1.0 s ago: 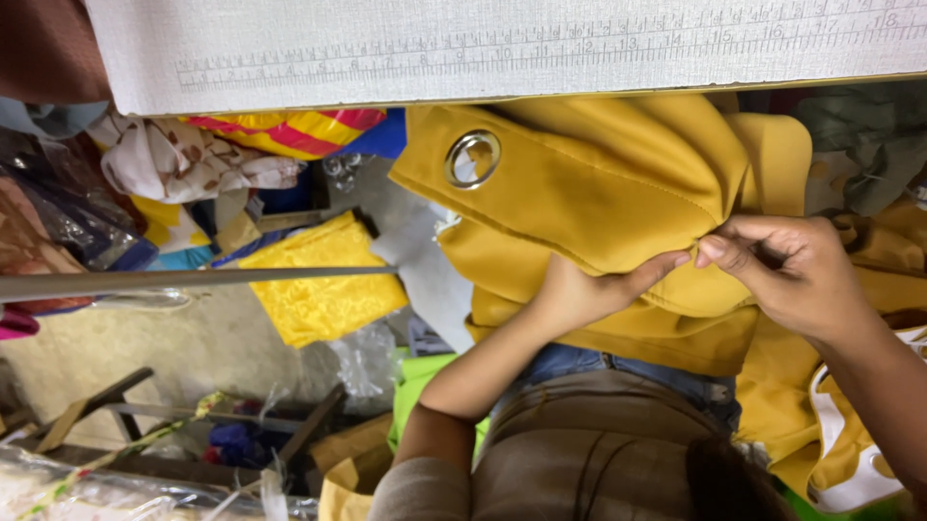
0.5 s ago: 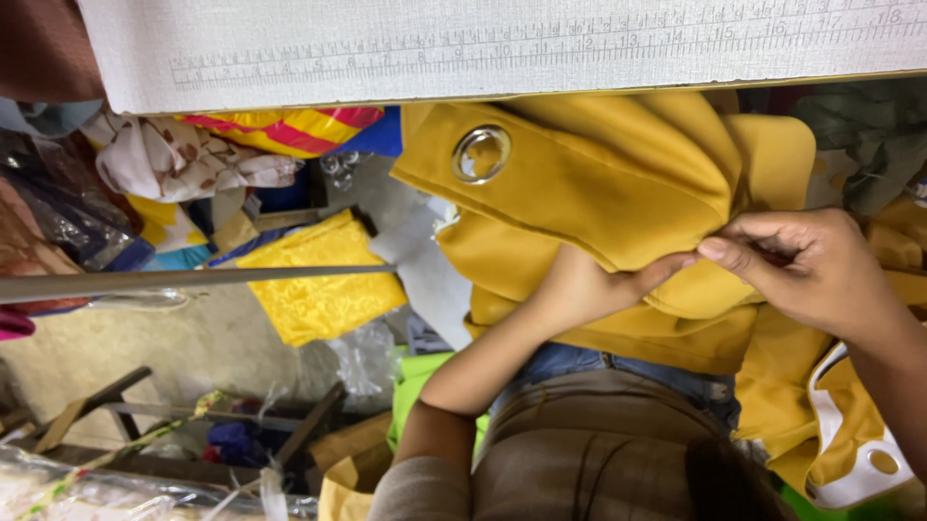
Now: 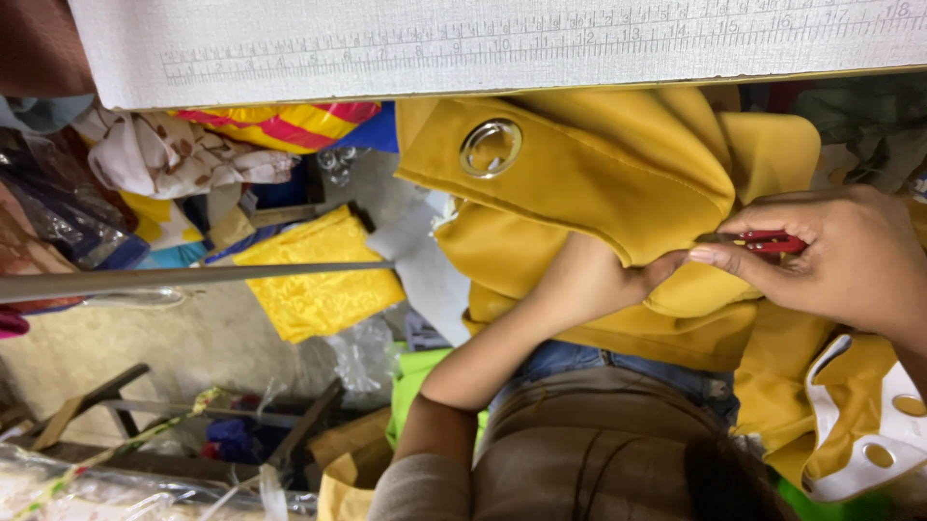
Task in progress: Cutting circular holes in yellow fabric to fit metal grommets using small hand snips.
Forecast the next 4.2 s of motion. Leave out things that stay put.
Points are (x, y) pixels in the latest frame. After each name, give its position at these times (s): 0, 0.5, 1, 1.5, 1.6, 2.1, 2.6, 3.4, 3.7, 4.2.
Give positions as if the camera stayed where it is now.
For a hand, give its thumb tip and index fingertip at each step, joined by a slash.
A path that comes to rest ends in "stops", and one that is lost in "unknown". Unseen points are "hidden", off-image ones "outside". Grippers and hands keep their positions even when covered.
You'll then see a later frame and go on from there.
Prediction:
mustard yellow curtain fabric with metal grommet: (623, 197) (624, 199) (625, 202) (625, 201) (622, 200) (613, 199) (618, 196) (640, 202) stops
small red hand snips: (756, 242) (714, 249) (709, 244) (704, 240) (709, 239) (737, 247) (748, 251) (797, 262) (805, 264) (809, 258)
left hand: (686, 255)/(679, 211) (679, 263)/(678, 221) (675, 263)/(669, 217) (682, 255)/(669, 214) (678, 254)/(663, 213) (668, 236)/(672, 210) (639, 256)/(646, 218) (672, 254)/(687, 242) stops
right hand: (700, 254)/(709, 235) (704, 257)/(773, 263) (742, 221)/(756, 255) (687, 252)/(765, 251) (686, 255)/(762, 241) (686, 255)/(756, 242) (696, 260)/(759, 249) (732, 278)/(790, 269) (742, 271)/(788, 268) (742, 269)/(788, 270)

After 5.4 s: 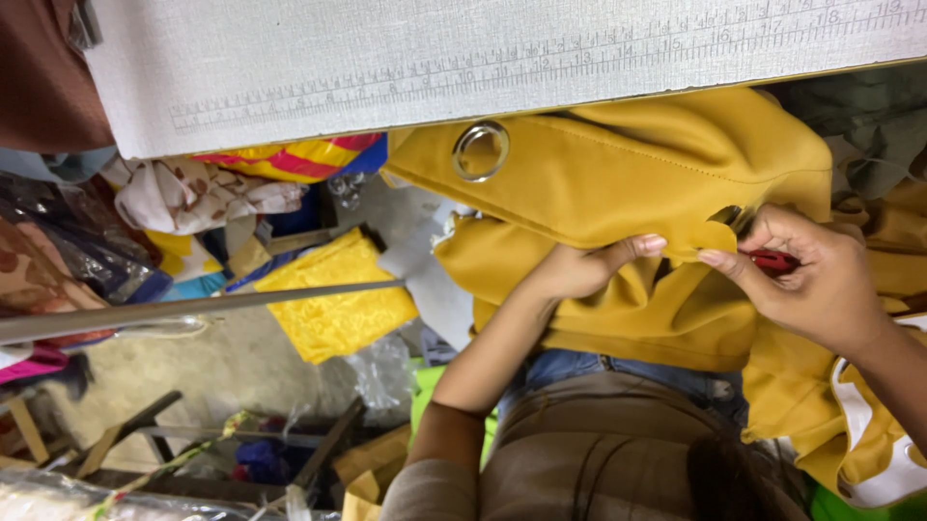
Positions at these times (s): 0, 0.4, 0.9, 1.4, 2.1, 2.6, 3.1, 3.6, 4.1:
mustard yellow curtain fabric with metal grommet: (620, 203) (625, 203) (634, 202) (640, 207) (643, 215) (628, 212) (582, 209) (591, 221) (590, 220)
small red hand snips: (766, 260) (774, 257) (763, 260) (758, 267) (725, 271) (700, 275) (723, 218) (760, 223) (756, 217)
left hand: (655, 244)/(666, 241) (661, 243)/(674, 237) (675, 243)/(687, 237) (686, 242)/(689, 233) (690, 241)/(684, 238) (667, 239)/(668, 234) (623, 227)/(607, 215) (668, 269)/(651, 227) (666, 271)/(649, 216)
right hand: (709, 256)/(753, 269) (717, 262)/(763, 268) (719, 246)/(758, 262) (714, 244)/(755, 250) (714, 245)/(755, 256) (719, 260)/(717, 257) (724, 211)/(698, 234) (681, 240)/(755, 265) (696, 244)/(683, 245)

